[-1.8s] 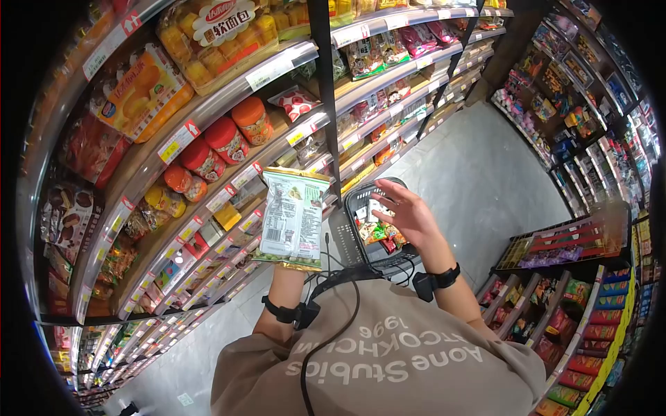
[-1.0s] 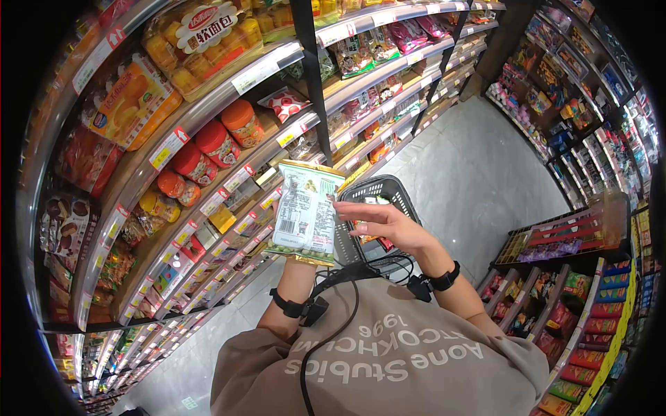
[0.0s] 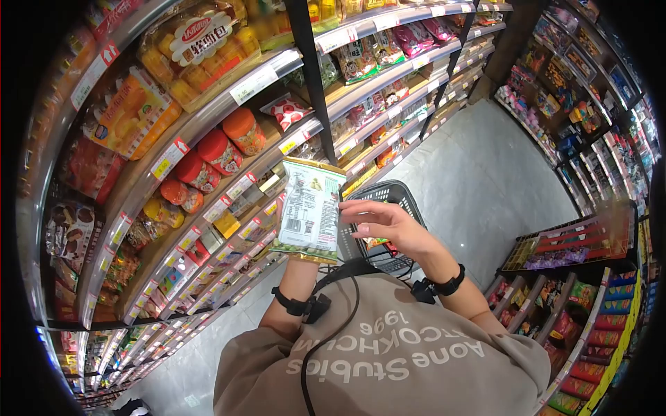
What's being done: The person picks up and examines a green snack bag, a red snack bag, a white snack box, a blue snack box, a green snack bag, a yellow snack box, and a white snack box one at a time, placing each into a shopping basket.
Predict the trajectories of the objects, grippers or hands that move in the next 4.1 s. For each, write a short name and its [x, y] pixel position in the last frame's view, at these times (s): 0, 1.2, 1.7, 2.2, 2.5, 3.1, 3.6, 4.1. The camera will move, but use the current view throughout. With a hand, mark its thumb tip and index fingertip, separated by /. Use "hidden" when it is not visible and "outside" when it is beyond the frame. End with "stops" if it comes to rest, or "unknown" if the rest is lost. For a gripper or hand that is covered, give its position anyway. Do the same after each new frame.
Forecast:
green pea snack bag: [311, 210] [425, 193] [407, 211] [393, 207] [393, 207] [393, 207] [393, 207] hidden
orange and green rice cracker bag: [357, 62] [357, 62] [357, 62] [357, 62] [357, 62] [352, 72] [389, 73] [416, 146]
left hand: [278, 197]/[309, 179] [372, 176]/[374, 170] [353, 171]/[357, 169] [341, 130]/[348, 132] [328, 125]/[336, 126] [296, 139]/[305, 137] [314, 149]/[322, 147] [385, 142]/[381, 131]
right hand: [361, 231]/[344, 211] [430, 198]/[428, 191] [425, 216]/[423, 215] [422, 145]/[420, 146] [380, 63]/[383, 58] [363, 63]/[368, 59] [400, 77]/[387, 77] [430, 167]/[419, 147]

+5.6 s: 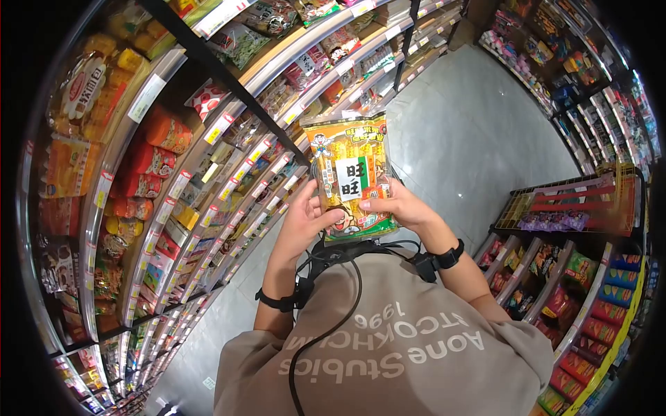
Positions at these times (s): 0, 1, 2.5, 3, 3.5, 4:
orange and green rice cracker bag: [352, 177] [366, 194] [377, 193] [394, 186] [417, 153] [403, 201]
left hand: [343, 213]/[333, 178] [355, 229]/[343, 192] [368, 228]/[358, 192] [375, 219]/[368, 184] [354, 211]/[357, 198] [314, 209]/[318, 203]
right hand: [362, 206]/[351, 186] [374, 221]/[364, 197] [382, 221]/[373, 197] [398, 209]/[388, 191] [414, 158]/[409, 155] [396, 210]/[399, 212]

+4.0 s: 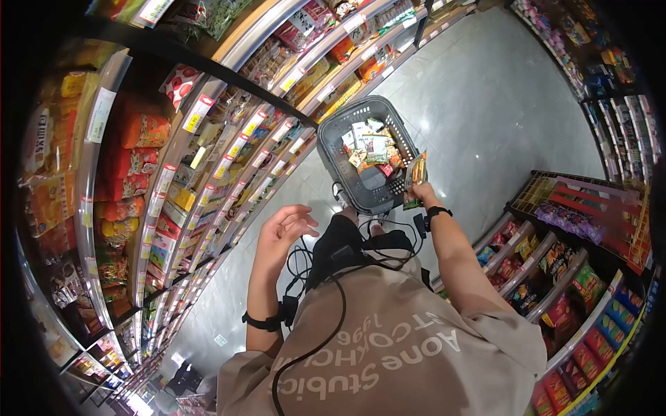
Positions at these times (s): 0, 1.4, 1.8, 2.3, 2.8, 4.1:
orange and green rice cracker bag: [417, 177] [335, 152] [335, 152] [335, 152] [335, 152] hidden
orange and green rice cracker bag: outside outside outside outside [338, 4] [393, 215]
left hand: [304, 222]/[310, 211] [262, 185]/[270, 170] [221, 182]/[230, 168] [208, 170]/[217, 161] [202, 165]/[212, 157] [301, 273]/[298, 238]
right hand: [409, 185]/[412, 186] [357, 21]/[358, 21] outside outside [364, 20]/[359, 19] [394, 254]/[388, 208]

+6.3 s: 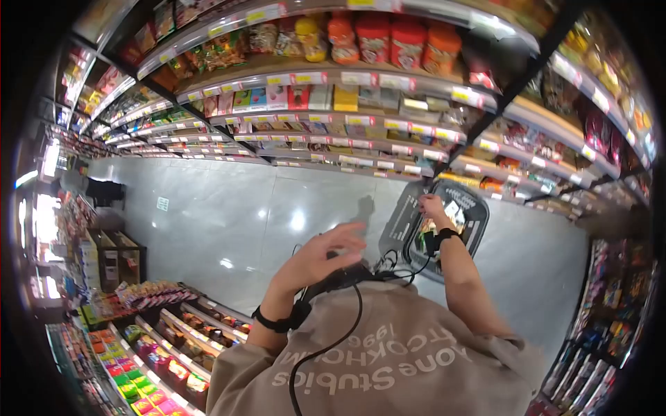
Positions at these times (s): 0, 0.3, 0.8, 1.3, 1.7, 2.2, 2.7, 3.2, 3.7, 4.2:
yellow Pejoy snack box: [346, 99] [346, 99] [347, 93] [316, 106] [326, 130] [435, 178] [448, 204] [450, 242] [409, 251] [405, 260]
left hand: [356, 260]/[363, 229] [282, 217]/[289, 196] [214, 192]/[221, 182] [222, 172]/[230, 160] [292, 171]/[306, 140] [394, 216]/[404, 187] [417, 213]/[419, 188] [430, 262]/[432, 225] [405, 288]/[393, 240] [397, 295]/[389, 250]
right hand: [420, 200]/[418, 201] [364, 122]/[369, 120] [350, 106]/[362, 106] [327, 118]/[331, 119] [329, 181]/[339, 151] [422, 240]/[430, 189] [434, 283]/[436, 254] [455, 283]/[469, 249] [434, 290]/[440, 263] [427, 296]/[432, 265]

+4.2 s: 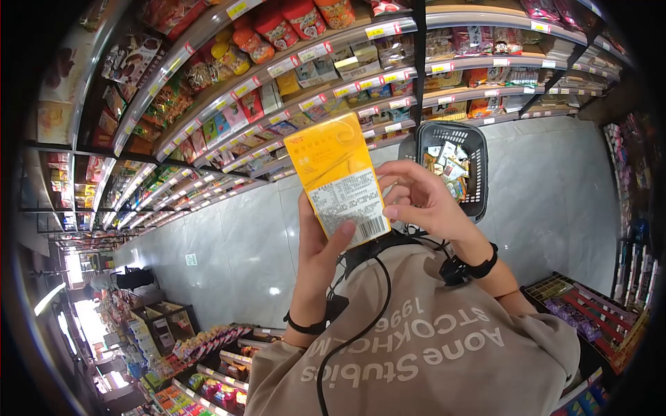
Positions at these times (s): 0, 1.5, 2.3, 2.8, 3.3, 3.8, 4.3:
yellow Pejoy snack box: [338, 181] [349, 186] [379, 170] [411, 162] [463, 171] [436, 165] [436, 165]
left hand: [351, 222]/[322, 181] [358, 215]/[343, 181] [405, 213]/[388, 164] [429, 246]/[441, 203] [385, 213]/[393, 189] [303, 201]/[308, 183] [96, 340]/[54, 310]
right hand: [387, 213]/[378, 178] [410, 198]/[399, 186] [436, 208]/[426, 171] [442, 183]/[444, 148] [467, 166]/[462, 163] [484, 126]/[480, 126] unknown

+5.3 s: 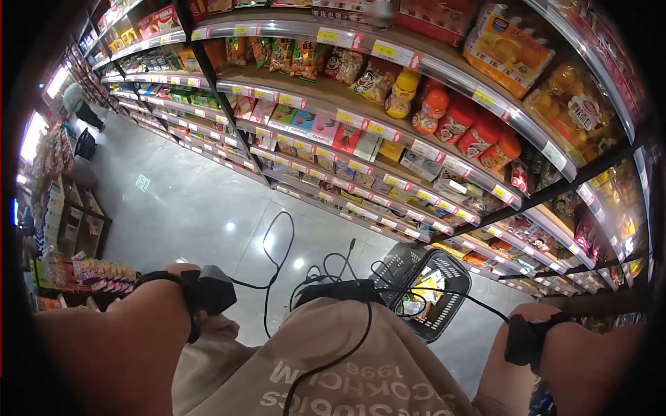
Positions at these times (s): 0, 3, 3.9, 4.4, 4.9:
white Pejoy snack box: [367, 147] [437, 222] [485, 257] [480, 255] [487, 262]

